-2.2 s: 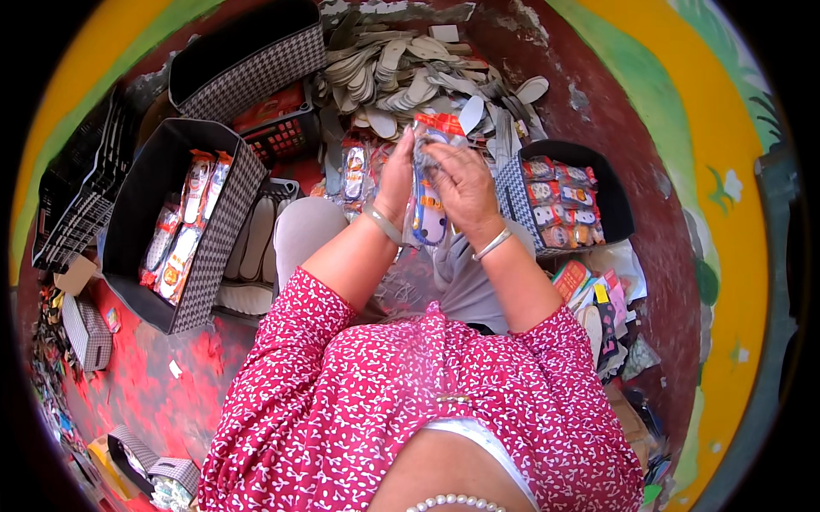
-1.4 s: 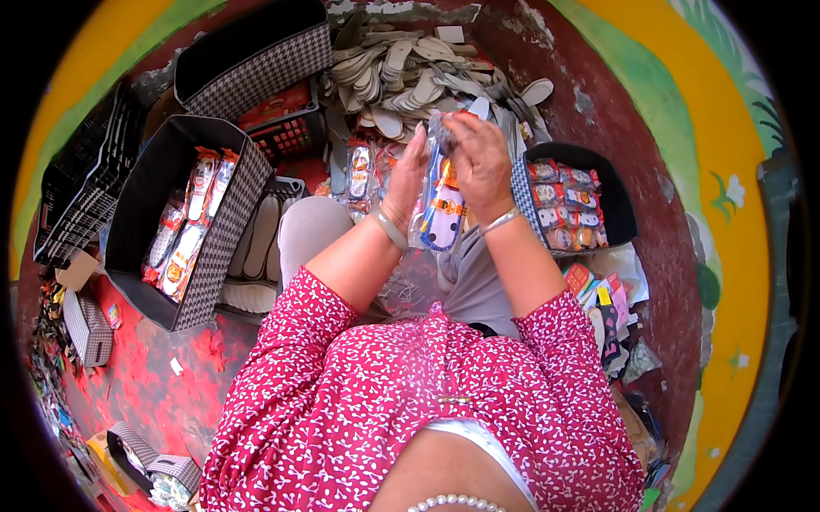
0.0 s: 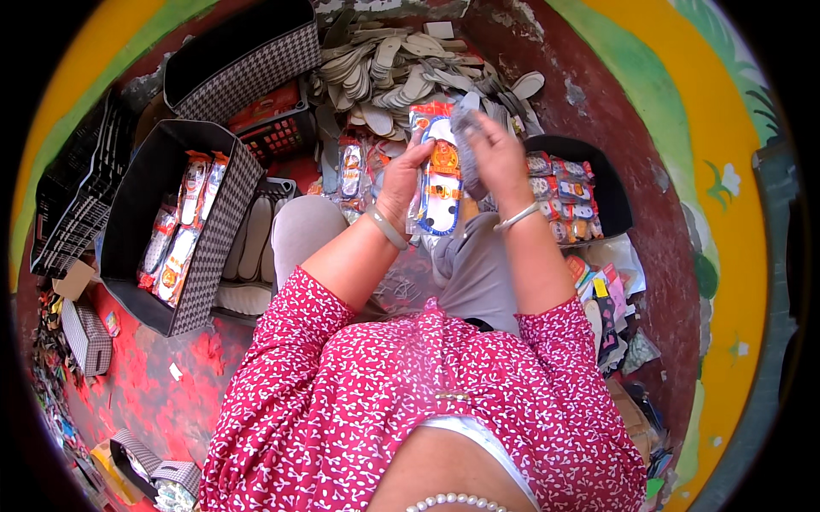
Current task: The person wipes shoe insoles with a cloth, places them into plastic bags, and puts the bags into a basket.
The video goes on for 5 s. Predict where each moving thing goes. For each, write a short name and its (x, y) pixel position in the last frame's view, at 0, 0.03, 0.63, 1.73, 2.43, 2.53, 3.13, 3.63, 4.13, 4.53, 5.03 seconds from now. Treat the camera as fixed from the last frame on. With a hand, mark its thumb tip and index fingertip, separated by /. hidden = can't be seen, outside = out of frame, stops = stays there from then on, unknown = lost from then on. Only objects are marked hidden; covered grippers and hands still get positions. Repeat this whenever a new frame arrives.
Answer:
bagged polka-dot insoles: (438, 170) (438, 170) (402, 147) (441, 160) (421, 166) (415, 156) (401, 143) (418, 143) (446, 141) (414, 145) (443, 159)
gray cloth: (466, 141) (467, 147) (459, 229) (434, 173) (421, 169) (412, 192) (475, 218) (465, 212) (486, 184) (442, 231) (426, 218)
left hand: (430, 141)/(440, 126) (428, 141)/(435, 124) (382, 119)/(412, 107) (400, 125)/(453, 124) (403, 132)/(432, 135) (396, 128)/(426, 131) (373, 116)/(410, 101) (385, 111)/(420, 101) (425, 126)/(407, 115) (376, 116)/(423, 114) (408, 129)/(464, 132)
right hand: (475, 130)/(474, 111) (470, 137)/(470, 115) (462, 216)/(457, 187) (449, 191)/(430, 173) (434, 180)/(421, 165) (427, 199)/(411, 183) (480, 196)/(469, 184) (470, 191)/(455, 157) (474, 190)/(482, 158) (447, 229)/(439, 193) (429, 226)/(417, 188)

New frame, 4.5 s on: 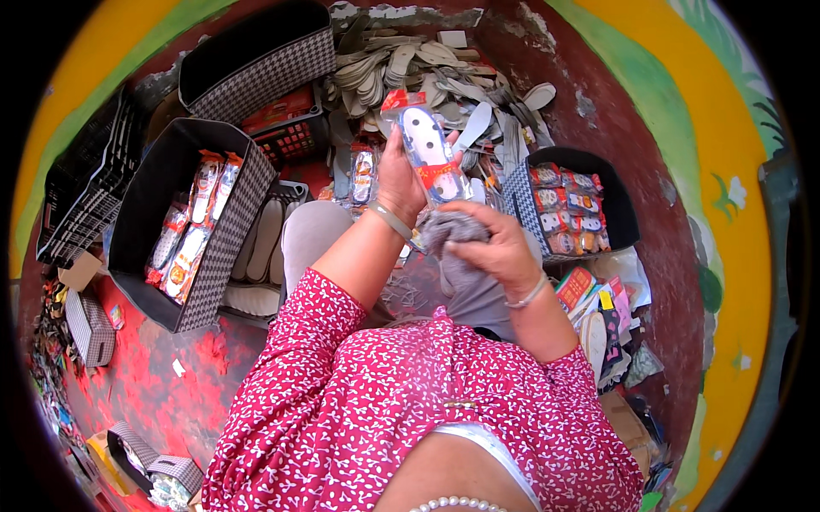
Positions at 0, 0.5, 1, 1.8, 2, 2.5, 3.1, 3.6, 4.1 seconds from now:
bagged polka-dot insoles: (428, 154) (457, 169) (463, 188) (493, 194) (483, 196) (464, 170) (434, 156) (458, 182) (453, 173)
gray cloth: (454, 239) (438, 227) (470, 147) (513, 160) (543, 172) (451, 194) (487, 236) (474, 182) (466, 171)
left hand: (392, 124)/(438, 123) (422, 138)/(477, 143) (460, 160)/(484, 156) (477, 228)/(502, 169) (471, 214)/(495, 153) (444, 147)/(467, 139) (402, 126)/(441, 121) (448, 160)/(468, 160) (441, 150)/(457, 144)
right hand: (459, 238)/(452, 202) (441, 235)/(430, 196) (474, 161)/(481, 127) (515, 158)/(517, 143) (548, 152)/(551, 145) (457, 198)/(451, 176) (483, 220)/(478, 198) (483, 186)/(475, 167) (475, 181)/(468, 158)

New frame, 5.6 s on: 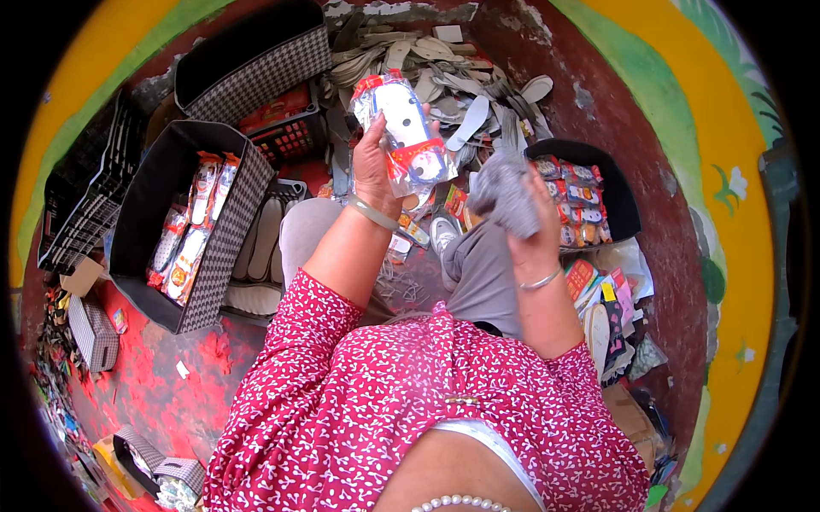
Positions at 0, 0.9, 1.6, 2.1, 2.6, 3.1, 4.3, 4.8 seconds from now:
bagged polka-dot insoles: (405, 131) (456, 153) (450, 146) (447, 144) (469, 162) (455, 154) (445, 146) (439, 147)
gray cloth: (505, 192) (463, 226) (463, 223) (499, 186) (476, 213) (481, 217) (460, 234) (492, 228)
left hand: (382, 116)/(407, 98) (453, 154)/(464, 118) (444, 145)/(445, 109) (447, 142)/(443, 100) (467, 167)/(468, 120) (441, 143)/(440, 109) (441, 143)/(436, 110) (433, 142)/(430, 105)
right hand: (522, 184)/(506, 163) (458, 203)/(455, 194) (470, 194)/(468, 201) (522, 173)/(498, 165) (477, 190)/(469, 184) (493, 189)/(485, 190) (458, 201)/(447, 203) (513, 193)/(501, 186)

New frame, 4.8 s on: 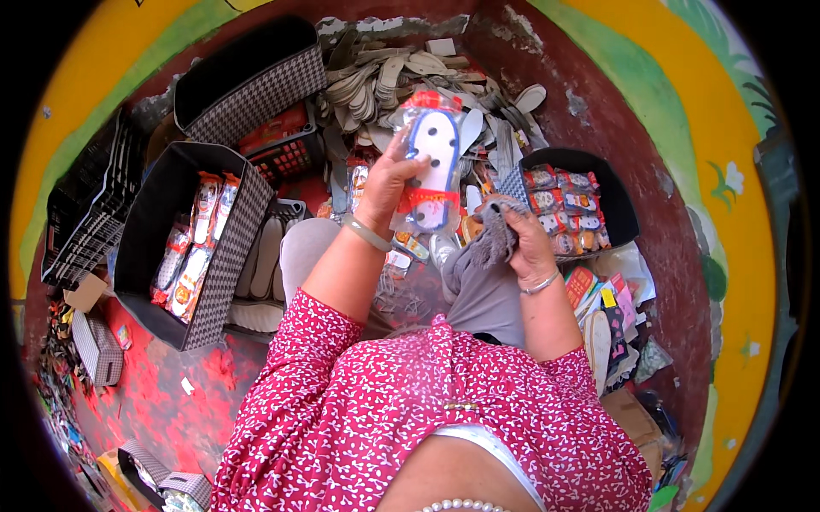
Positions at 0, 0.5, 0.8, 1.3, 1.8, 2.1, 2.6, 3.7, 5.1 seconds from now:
bagged polka-dot insoles: (432, 164) (458, 225) (482, 229) (479, 237) (484, 235) (472, 217) (472, 214) (411, 157) (593, 217)
gray cloth: (487, 241) (476, 194) (516, 172) (483, 194) (510, 192) (559, 184) (538, 176) (431, 248) (582, 243)
left hand: (426, 160)/(422, 122) (460, 226)/(482, 175) (467, 245)/(502, 191) (463, 246)/(490, 217) (465, 248)/(503, 202) (460, 233)/(489, 179) (460, 226)/(484, 167) (392, 143)/(390, 117) (418, 157)/(437, 154)
right hand: (506, 206)/(494, 199) (494, 191)/(487, 170) (523, 175)/(521, 158) (505, 185)/(507, 163) (510, 181)/(505, 175) (565, 170)/(567, 159) (533, 168)/(536, 159) (453, 261)/(428, 240) (595, 221)/(594, 223)

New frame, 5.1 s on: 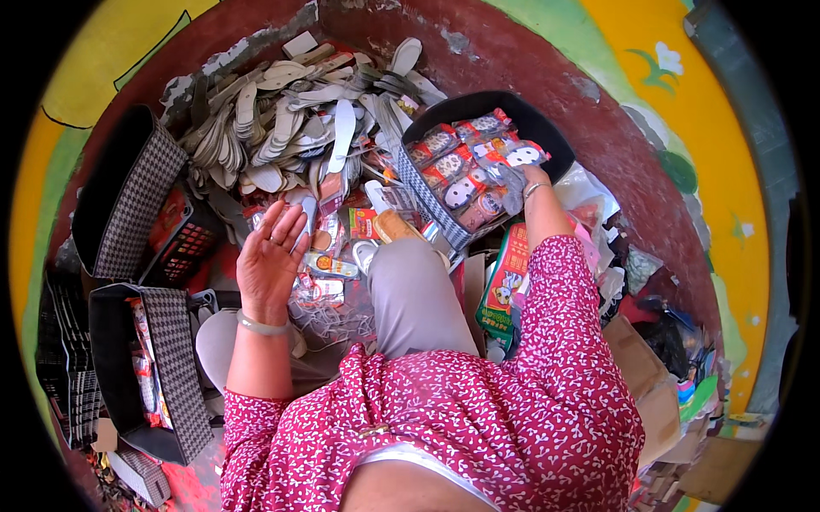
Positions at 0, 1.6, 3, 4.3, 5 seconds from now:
bagged polka-dot insoles: (515, 156) (498, 157) stops
gray cloth: (512, 189) (599, 312) (310, 263) (335, 228) (321, 231)
bagged yellow-green insoles with blue trim: (329, 266) (329, 266) (329, 266) (343, 233) (270, 228)
left hand: (254, 227)/(280, 203) (267, 228)/(285, 210) (245, 214)/(248, 209) (328, 239)/(328, 235) (270, 244)/(255, 245)
right hand: (518, 160)/(518, 162) (586, 288)/(584, 286) (311, 204)/(282, 199) (337, 171)/(311, 175) (325, 182)/(305, 190)

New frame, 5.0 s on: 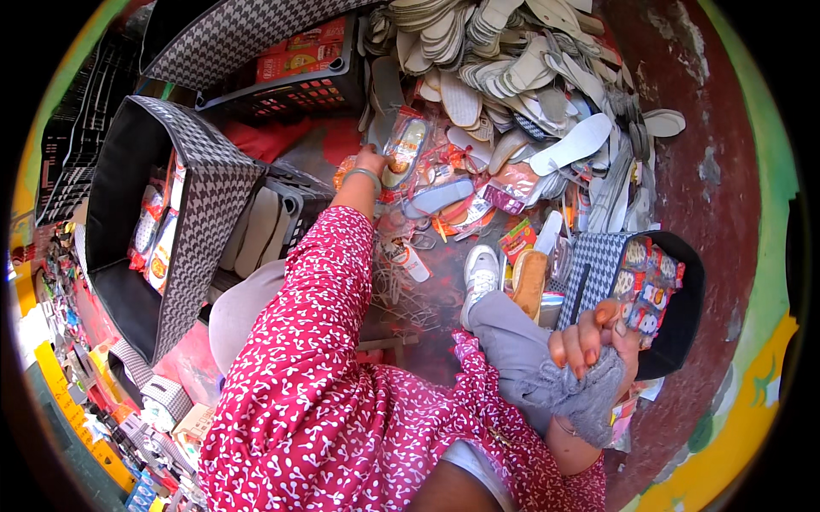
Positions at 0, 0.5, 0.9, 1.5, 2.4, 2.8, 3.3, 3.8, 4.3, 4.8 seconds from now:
gray cloth: (583, 390) (576, 389) (607, 342) (517, 378) (496, 435) (491, 485) (541, 452) (524, 431) (613, 473) (476, 479)
bagged white insoles with blue trim: (398, 143) (464, 155) (519, 135) (472, 334) (359, 418) (404, 431) (582, 398) (577, 365) (451, 422) (464, 434)
bagged yellow-green insoles with blue trim: (407, 145) (472, 155) (539, 152) (507, 402) (459, 442) stops
left hand: (393, 160)/(373, 145) (447, 175)/(447, 167) (498, 176)/(498, 163) (482, 406)/(486, 360) (313, 418)/(346, 398) (359, 438)/(399, 413) (450, 378)/(469, 368) (492, 380)/(487, 287) (400, 410)/(522, 392) (452, 446)/(507, 392)
right hand: (621, 321)/(604, 315) (616, 316)/(596, 308) (651, 299)/(644, 278) (521, 358)/(504, 321) (467, 432)/(486, 409) (467, 478)/(465, 446) (570, 435)/(563, 411) (551, 409)/(558, 397) (669, 474)/(658, 461) (490, 470)/(510, 490)

